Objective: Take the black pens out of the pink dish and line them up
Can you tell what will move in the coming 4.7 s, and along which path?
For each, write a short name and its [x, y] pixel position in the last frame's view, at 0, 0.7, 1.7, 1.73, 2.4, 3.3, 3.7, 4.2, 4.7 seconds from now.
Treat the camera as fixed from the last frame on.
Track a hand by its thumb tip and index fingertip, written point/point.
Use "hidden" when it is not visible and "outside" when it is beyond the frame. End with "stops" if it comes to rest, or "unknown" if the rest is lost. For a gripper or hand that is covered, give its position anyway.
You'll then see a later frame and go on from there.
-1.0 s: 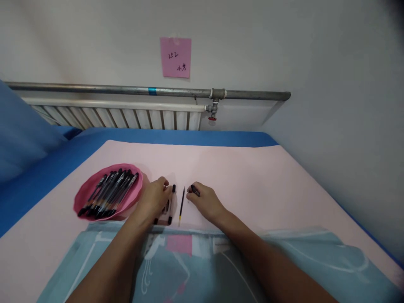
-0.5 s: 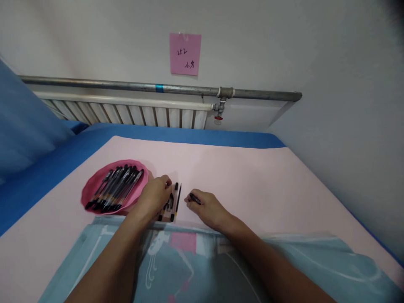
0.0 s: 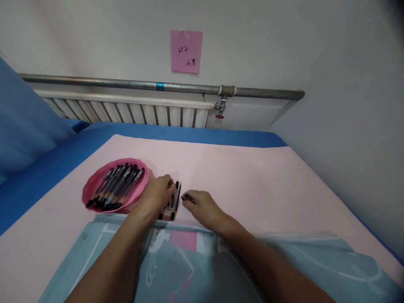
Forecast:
black and clear pen cap: [190, 199] [190, 197] [189, 199] [189, 199] [182, 204] [182, 200] stops
left hand: [174, 185]/[173, 185] [174, 184]/[173, 185] [175, 185]/[173, 186] [176, 185]/[173, 186] [175, 185]/[173, 187] [125, 163]/[128, 163] [136, 175]/[134, 179] [132, 177]/[133, 177] [146, 162]/[143, 164]
right hand: [185, 201]/[185, 205] [188, 198]/[187, 198] [194, 205]/[186, 200] [194, 206]/[185, 200] [192, 211]/[180, 200] [196, 196]/[188, 192] [197, 194]/[191, 194] stops

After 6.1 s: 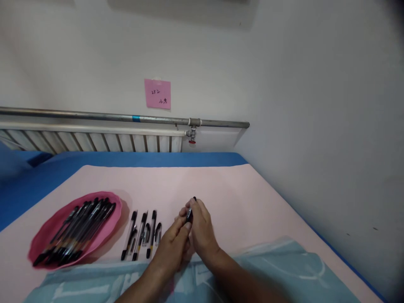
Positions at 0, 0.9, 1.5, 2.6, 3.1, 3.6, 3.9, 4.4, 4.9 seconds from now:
black and clear pen barrel: [186, 229] [178, 221] [178, 222] [178, 221] [177, 221] [179, 221] [179, 221] [183, 226] [168, 234]
black and clear pen cap: [191, 210] [194, 206] [195, 206] [196, 208] [195, 207] [200, 203] [203, 200] [215, 194] [210, 194]
left hand: [192, 222]/[193, 219] [182, 218]/[182, 227] [182, 217]/[183, 225] [181, 217]/[183, 226] [181, 217]/[182, 227] [183, 218]/[182, 229] [183, 218]/[182, 227] [186, 224]/[187, 232] [172, 214]/[169, 223]
right hand: [194, 197]/[189, 205] [182, 206]/[187, 210] [182, 207]/[186, 209] [182, 205]/[185, 207] [181, 207]/[185, 209] [187, 201]/[192, 203] [190, 198]/[194, 200] [203, 192]/[208, 193] [199, 194]/[204, 194]

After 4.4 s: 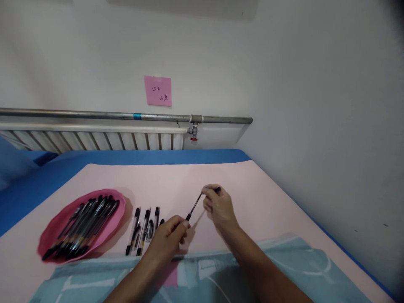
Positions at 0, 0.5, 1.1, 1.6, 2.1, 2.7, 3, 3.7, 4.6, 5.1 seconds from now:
black and clear pen barrel: [186, 222] [171, 230] [168, 227] [165, 229] stops
black and clear pen cap: [217, 190] [212, 191] [191, 200] [179, 216] [177, 218] [175, 222] [177, 219] [173, 221] [169, 221] [169, 221]
thin ink refill: [195, 205] [192, 210] [176, 224] [167, 229] stops
left hand: [188, 220]/[190, 228] [174, 211]/[172, 219] [173, 208]/[170, 208] [154, 206]/[154, 207] [153, 206]/[153, 207] [157, 209]/[158, 210] [157, 209]/[158, 211] [157, 211]/[158, 213] [151, 206]/[152, 209] [91, 201]/[93, 202]
right hand: [205, 189]/[210, 189] [202, 191]/[206, 191] [183, 201]/[183, 203] [176, 219]/[176, 221] [172, 221]/[171, 223] [173, 225]/[170, 228] [173, 222]/[170, 225] [182, 227]/[174, 225] [178, 224]/[171, 221] [181, 213]/[177, 215]

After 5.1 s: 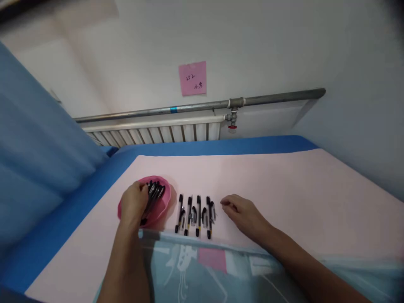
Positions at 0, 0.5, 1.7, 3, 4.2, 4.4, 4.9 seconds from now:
black and clear pen barrel: hidden hidden hidden [203, 215] [234, 215] [233, 214] [228, 212]
black and clear pen cap: hidden hidden hidden [214, 194] [239, 198] [266, 184] [244, 194]
left hand: [145, 185]/[146, 186] [155, 193]/[153, 194] [159, 192]/[156, 198] [214, 199]/[211, 199] [238, 211]/[243, 218] [237, 211]/[242, 216] [235, 210]/[237, 218]
right hand: [225, 205]/[220, 206] [225, 206]/[221, 209] [220, 219]/[220, 224] [224, 197]/[219, 203] [243, 186]/[234, 192] [258, 180]/[256, 180] [230, 194]/[237, 200]

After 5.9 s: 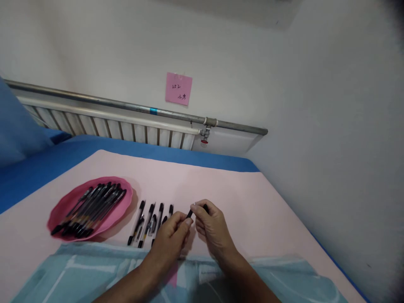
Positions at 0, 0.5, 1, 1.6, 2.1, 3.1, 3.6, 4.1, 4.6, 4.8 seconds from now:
black and clear pen cap: [206, 208] [205, 208] [207, 207] [206, 208] [207, 209] [208, 209] [209, 208] [225, 202] [216, 205] [210, 208]
thin ink refill: hidden hidden hidden hidden hidden hidden hidden [203, 208] [190, 204] [191, 205]
right hand: [192, 204]/[197, 209] [192, 206]/[196, 209] [193, 206]/[196, 208] [193, 205]/[194, 205] [192, 206]/[194, 207] [193, 206]/[195, 208] [194, 204]/[195, 207] [212, 193]/[213, 195] [205, 197]/[205, 198] [195, 204]/[192, 204]

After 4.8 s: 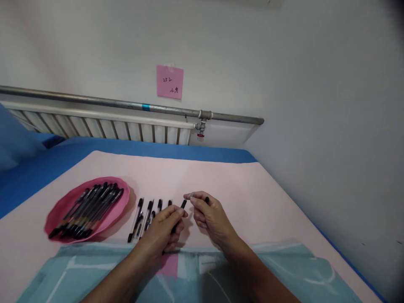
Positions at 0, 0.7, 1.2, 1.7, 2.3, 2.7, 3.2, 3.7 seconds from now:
black and clear pen barrel: [178, 216] [168, 226] [183, 220] [179, 221] stops
black and clear pen cap: [206, 200] [247, 186] [207, 195] [197, 201] [192, 207] [188, 218] [190, 212] [183, 215]
thin ink refill: [187, 199] [219, 187] [194, 215] [187, 220] [179, 221] stops
left hand: [184, 207]/[185, 214] [182, 213]/[182, 221] [187, 206]/[180, 217] [181, 205]/[181, 208] [168, 202]/[167, 207] [167, 203]/[167, 207] stops
right hand: [191, 197]/[189, 197] [233, 177]/[233, 179] [196, 196]/[194, 197] [188, 200]/[185, 202] [185, 209]/[183, 209] [182, 219]/[184, 223] [193, 218]/[185, 211] [189, 220]/[185, 220]

